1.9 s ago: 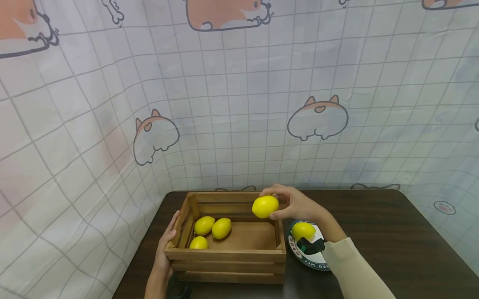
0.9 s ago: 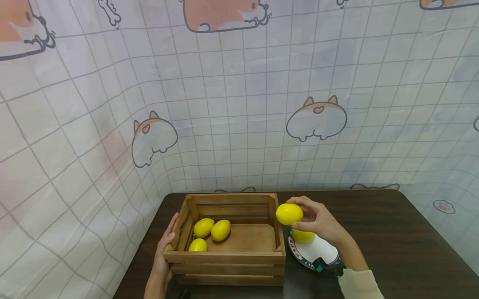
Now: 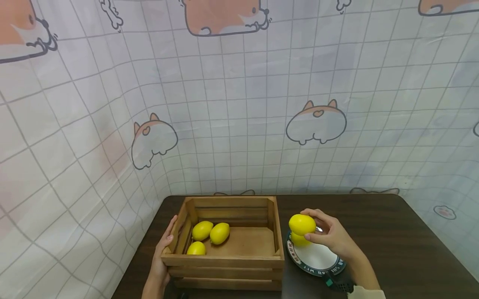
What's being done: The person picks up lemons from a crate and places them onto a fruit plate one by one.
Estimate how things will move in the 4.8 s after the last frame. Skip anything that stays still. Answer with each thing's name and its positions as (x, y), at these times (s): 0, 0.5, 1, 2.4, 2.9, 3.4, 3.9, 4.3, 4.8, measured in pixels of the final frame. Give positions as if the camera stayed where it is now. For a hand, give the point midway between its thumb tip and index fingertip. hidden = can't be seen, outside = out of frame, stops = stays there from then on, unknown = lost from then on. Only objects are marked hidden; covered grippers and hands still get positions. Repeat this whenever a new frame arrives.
yellow lemon: (302, 224) (305, 226) (311, 225) (329, 230) (332, 232) (333, 234) (335, 235) (332, 237) (330, 237)
right hand: (300, 221) (302, 224) (308, 224) (327, 227) (328, 230) (329, 231) (330, 232) (327, 233) (324, 232)

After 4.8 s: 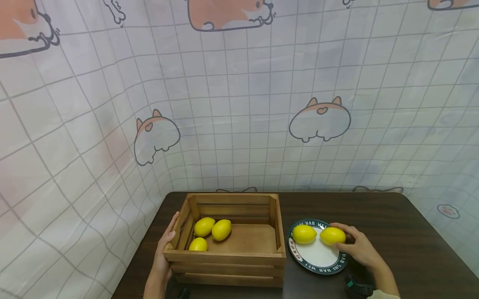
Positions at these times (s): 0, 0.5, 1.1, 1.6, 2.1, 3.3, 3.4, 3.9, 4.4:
right hand: (327, 231) (328, 228) (331, 225) (330, 220) (325, 216) (282, 215) (278, 214) (251, 204) (230, 194)

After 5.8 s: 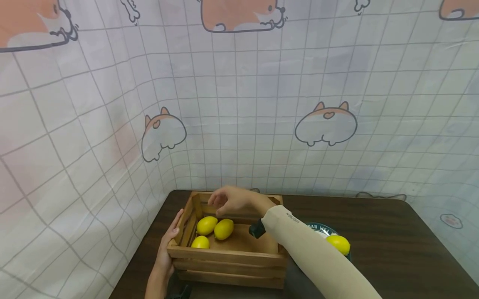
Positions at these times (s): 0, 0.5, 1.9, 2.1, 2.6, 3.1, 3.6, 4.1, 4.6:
yellow lemon: (224, 229) (224, 229) (222, 231) (224, 235) (224, 237) (223, 235) (218, 229) (216, 222) (220, 213)
right hand: (213, 208) (215, 218) (222, 228) (223, 230) (222, 231) (222, 231) (218, 225) (215, 219) (218, 211)

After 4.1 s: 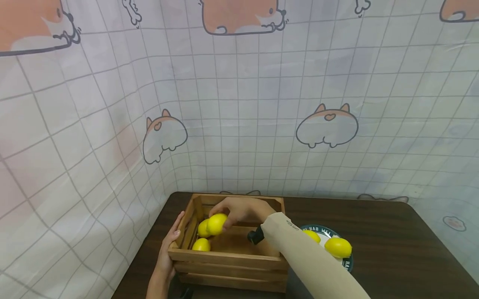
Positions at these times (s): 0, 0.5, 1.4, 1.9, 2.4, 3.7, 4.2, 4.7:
yellow lemon: (218, 224) (222, 215) (256, 205) (266, 209) (289, 211) (313, 224) (319, 225) (331, 224)
right hand: (216, 221) (220, 213) (254, 203) (265, 207) (288, 209) (311, 220) (316, 221) (326, 220)

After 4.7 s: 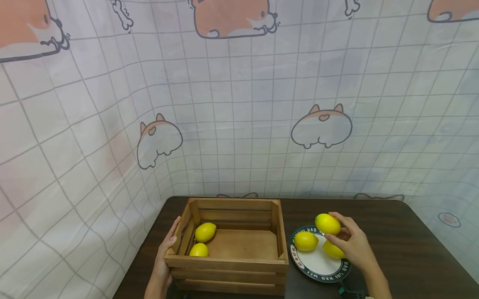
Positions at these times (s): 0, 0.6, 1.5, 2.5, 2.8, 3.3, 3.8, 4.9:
right hand: (323, 221) (330, 221) (326, 224) (324, 224) (325, 223) (333, 218) (325, 210) (254, 216)

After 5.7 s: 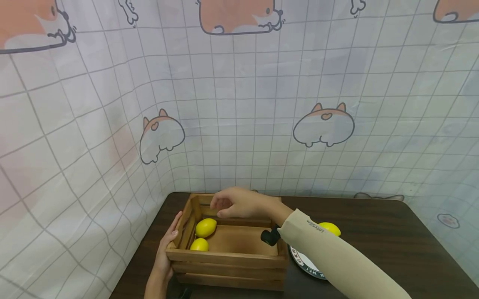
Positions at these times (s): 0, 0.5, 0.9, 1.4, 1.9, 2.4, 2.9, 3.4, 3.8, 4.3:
right hand: (215, 211) (204, 214) (203, 220) (201, 229) (200, 235) (199, 240) (197, 242) (197, 245) stops

